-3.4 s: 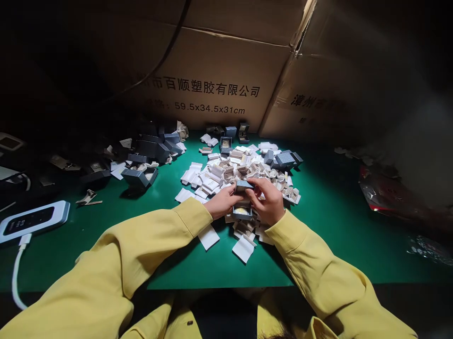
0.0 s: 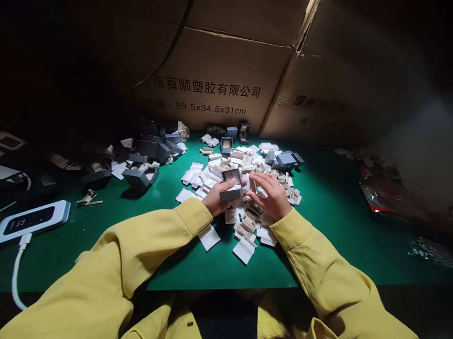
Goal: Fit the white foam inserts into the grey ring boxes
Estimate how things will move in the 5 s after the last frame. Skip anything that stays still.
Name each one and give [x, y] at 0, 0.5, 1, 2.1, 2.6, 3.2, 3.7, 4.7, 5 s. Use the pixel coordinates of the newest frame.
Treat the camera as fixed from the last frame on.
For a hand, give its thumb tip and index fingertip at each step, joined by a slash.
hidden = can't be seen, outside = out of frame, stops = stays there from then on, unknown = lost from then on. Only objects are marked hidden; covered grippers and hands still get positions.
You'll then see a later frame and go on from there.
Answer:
white foam insert: [253, 184] [251, 179] [250, 179] [242, 185] [240, 188] [236, 185] [237, 185] stops
left hand: [236, 179]/[244, 182] [237, 177]/[244, 178] [241, 190]/[242, 181] [242, 191]/[240, 179] [242, 193]/[240, 180] [239, 185]/[237, 177] [240, 185]/[237, 178] [243, 188]/[241, 182] [246, 189]/[242, 183]
right hand: [249, 192]/[248, 176] [253, 187]/[251, 172] [253, 187]/[252, 172] [245, 196]/[244, 178] [241, 200]/[239, 184] [241, 200]/[236, 194] [243, 197]/[238, 194] [243, 200]/[240, 196] [240, 201]/[237, 197]

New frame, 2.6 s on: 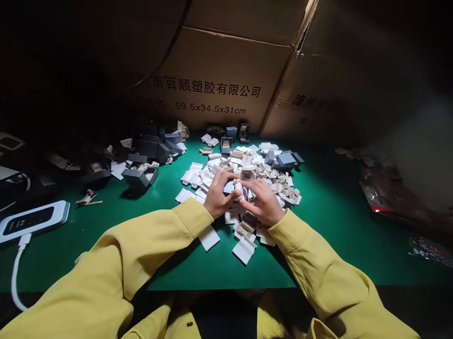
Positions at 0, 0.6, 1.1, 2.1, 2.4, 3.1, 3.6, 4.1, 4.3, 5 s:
grey ring box: [231, 189] [229, 185] [229, 185] [233, 189] [233, 189] [230, 188] [229, 189] [225, 187] [226, 188] [244, 189]
left hand: [241, 193]/[240, 179] [239, 185]/[236, 177] [239, 185]/[237, 178] [243, 188]/[240, 182] [245, 189]/[241, 183] [234, 184]/[237, 180] [230, 187]/[237, 182] [227, 186]/[231, 179] [228, 188]/[234, 182] [235, 192]/[245, 188]
right hand: [241, 200]/[238, 184] [241, 200]/[236, 194] [243, 197]/[238, 194] [243, 200]/[239, 196] [240, 201]/[237, 197] [236, 199]/[233, 194] [235, 201]/[232, 196] [232, 203]/[227, 188] [236, 197]/[229, 184] [246, 188]/[243, 179]

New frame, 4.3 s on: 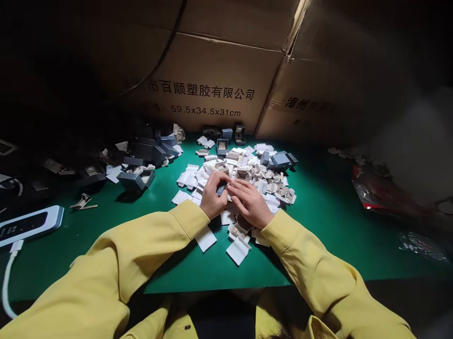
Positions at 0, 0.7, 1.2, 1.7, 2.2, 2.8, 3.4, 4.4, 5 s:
grey ring box: [222, 189] [240, 189] [243, 186] [245, 189] [246, 190] [244, 190] [242, 185] [248, 183] [295, 160]
left hand: [224, 189]/[230, 183] [232, 193]/[241, 189] [230, 193]/[238, 188] [233, 195]/[241, 191] [234, 197]/[242, 192] [235, 196]/[241, 188] [246, 203]/[244, 175] [246, 202]/[245, 171] [289, 165]/[306, 153]
right hand: [233, 198]/[226, 185] [242, 189]/[239, 180] [239, 192]/[241, 179] [238, 191]/[241, 181] [239, 190]/[240, 184] [243, 186]/[242, 182] [252, 183]/[255, 176] [246, 193]/[246, 176] [285, 182]/[281, 176]

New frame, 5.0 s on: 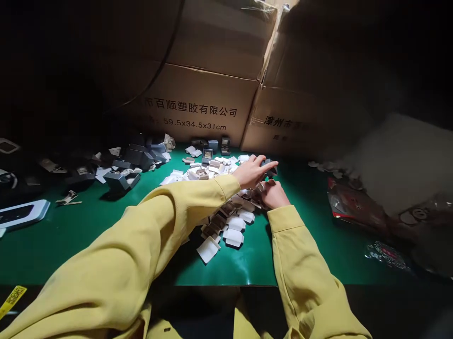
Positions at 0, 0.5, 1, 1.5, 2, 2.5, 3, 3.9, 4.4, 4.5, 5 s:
grey ring box: [269, 170] [267, 171] [266, 168] [261, 171] [257, 170] [254, 170] stops
grey ring box: [138, 155] [138, 155] [138, 155] [138, 155] [138, 155] [138, 158] [138, 162] [220, 185] stops
left hand: [261, 174]/[276, 164] [273, 173]/[281, 161] [267, 171]/[273, 158] [264, 174]/[271, 162] [270, 171]/[270, 161] [174, 151]/[170, 143] [158, 159]/[146, 157] [218, 178]/[224, 181] [220, 180]/[227, 182] stops
right hand: [261, 190]/[260, 186] [255, 193]/[258, 182] [265, 178]/[266, 180] [265, 181]/[264, 176] [256, 184]/[256, 187] [252, 186]/[250, 179] [253, 186]/[250, 178] [250, 187]/[247, 179] [239, 199]/[237, 184] [242, 203]/[239, 182] [239, 194]/[248, 170]

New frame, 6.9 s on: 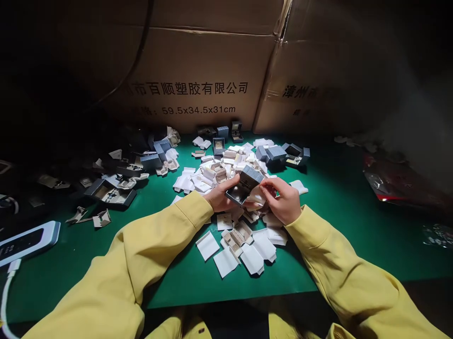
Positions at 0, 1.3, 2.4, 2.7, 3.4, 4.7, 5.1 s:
grey ring box: [244, 186] [253, 189] [252, 196] [252, 194] [244, 184] stops
left hand: [241, 175]/[257, 179] [253, 183]/[259, 178] [259, 197]/[256, 189] [255, 199]/[257, 187] [246, 192]/[250, 174] [248, 182]/[248, 178] [243, 187]/[247, 178]
right hand: [262, 186]/[258, 188] [261, 194]/[258, 196] [254, 196]/[249, 191] [255, 199]/[246, 191] [242, 205]/[244, 189] [242, 203]/[240, 195] [242, 205]/[239, 197]

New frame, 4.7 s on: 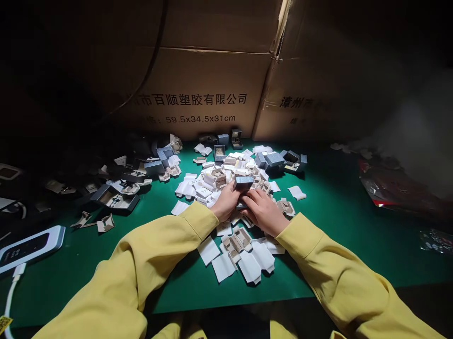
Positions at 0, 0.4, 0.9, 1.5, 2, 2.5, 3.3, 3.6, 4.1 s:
white foam insert: hidden hidden hidden [267, 192] [261, 195] [257, 191] stops
right hand: [242, 208]/[240, 201] [243, 210]/[239, 203] [273, 189]/[266, 183] [267, 188]/[263, 186] [258, 204]/[256, 187] [262, 192]/[257, 186] [264, 194]/[262, 186] [264, 194]/[258, 191] [263, 189]/[264, 187]

